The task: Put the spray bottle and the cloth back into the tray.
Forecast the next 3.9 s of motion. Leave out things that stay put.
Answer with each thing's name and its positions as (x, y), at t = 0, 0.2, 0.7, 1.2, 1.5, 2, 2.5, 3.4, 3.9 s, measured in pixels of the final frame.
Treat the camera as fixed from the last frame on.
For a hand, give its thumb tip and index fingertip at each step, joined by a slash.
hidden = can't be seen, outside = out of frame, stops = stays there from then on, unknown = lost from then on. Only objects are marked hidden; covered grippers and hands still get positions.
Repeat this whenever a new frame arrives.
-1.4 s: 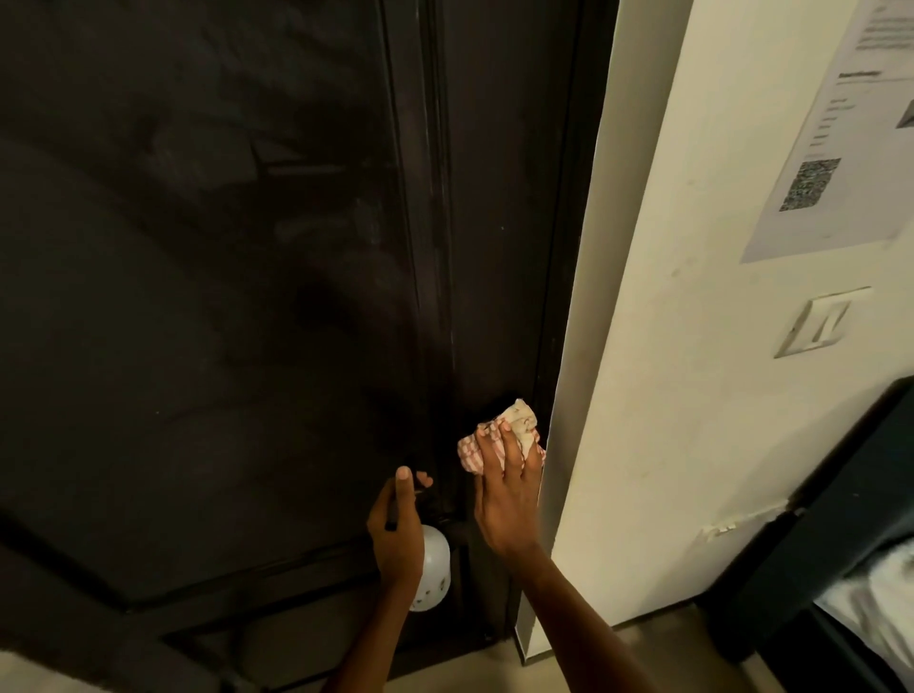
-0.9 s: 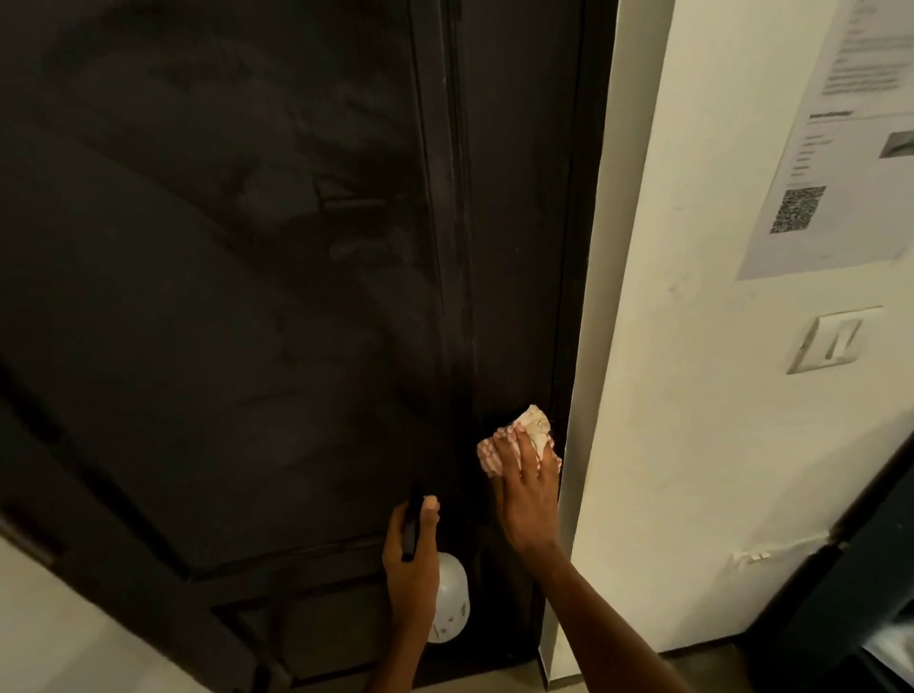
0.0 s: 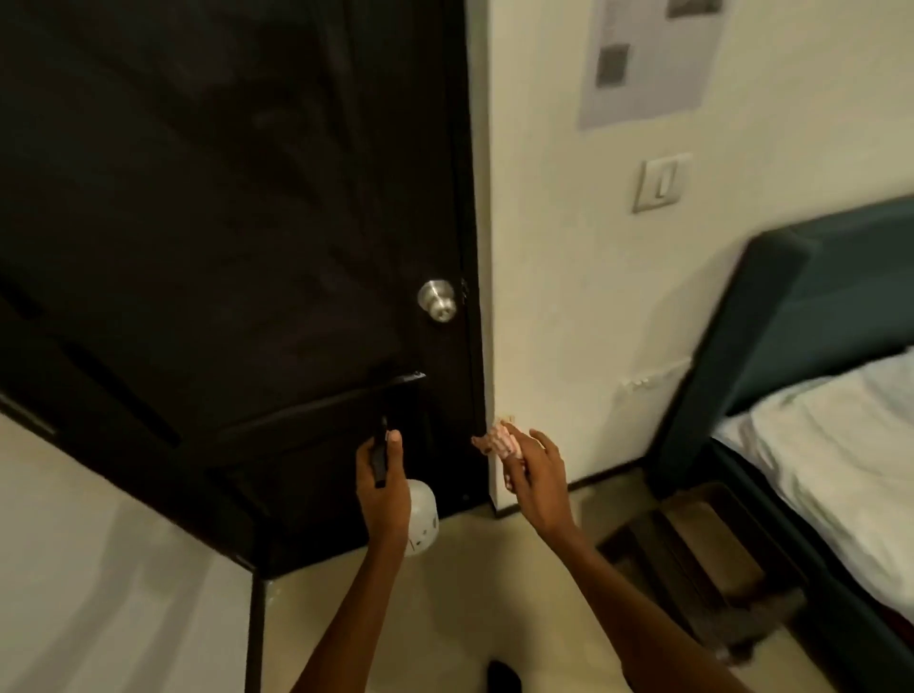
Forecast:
white spray bottle with black nozzle: (416, 512) (493, 579) (736, 607) (825, 531) (784, 530) (760, 532) (741, 529) (743, 520) (743, 520)
red and white checkered cloth: (500, 440) (583, 525) (865, 637) outside (877, 612) (842, 620) (831, 618) (847, 549) (860, 542)
left hand: (393, 435)/(385, 432) (480, 500)/(474, 491) (757, 528)/(730, 533) (828, 496)/(810, 494) (796, 515)/(788, 512) (772, 527)/(771, 525) (748, 533)/(734, 508) (828, 540)/(820, 541) (808, 532)/(802, 518)
right hand: (510, 448)/(502, 429) (588, 518)/(585, 494) (884, 636)/(874, 612) outside (910, 613)/(896, 609) (868, 622)/(856, 617) (864, 622)/(852, 617) (890, 571)/(872, 551) outside

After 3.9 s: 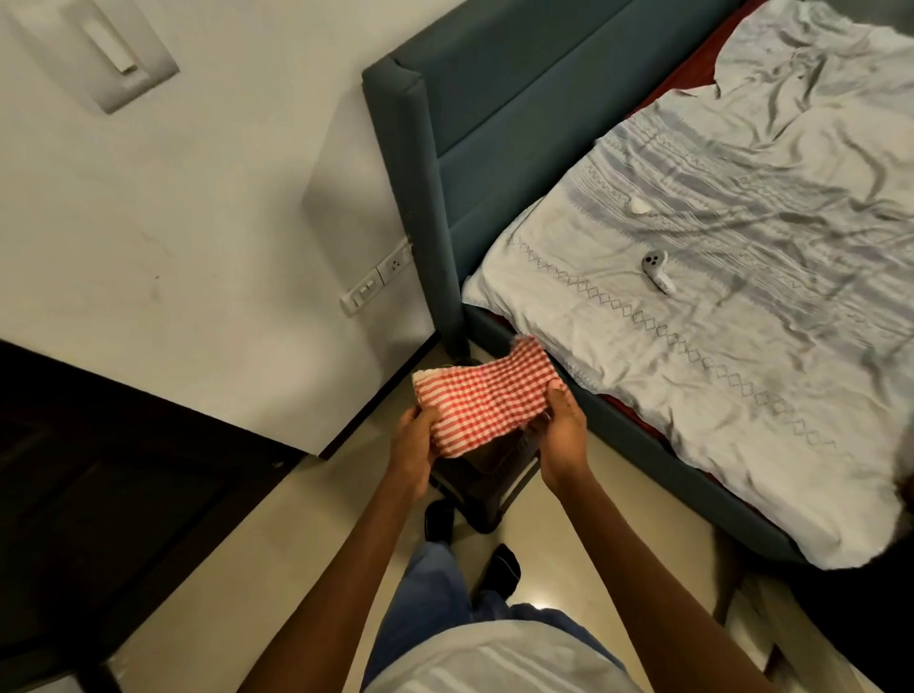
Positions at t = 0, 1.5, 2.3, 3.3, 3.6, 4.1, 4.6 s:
red and white checkered cloth: (484, 399) (435, 429) (443, 434) (447, 433) (436, 418) (443, 431) (452, 444)
left hand: (442, 414)/(444, 396) (397, 421)/(401, 411) (411, 462)/(418, 464) (418, 409)/(416, 421) (407, 406)/(408, 414) (418, 410)/(416, 406) (409, 425)/(416, 411)
right hand: (552, 389)/(537, 381) (471, 413)/(470, 409) (451, 387)/(456, 387) (465, 473)/(473, 442) (435, 452)/(450, 417) (453, 457)/(462, 437) (467, 473)/(476, 453)

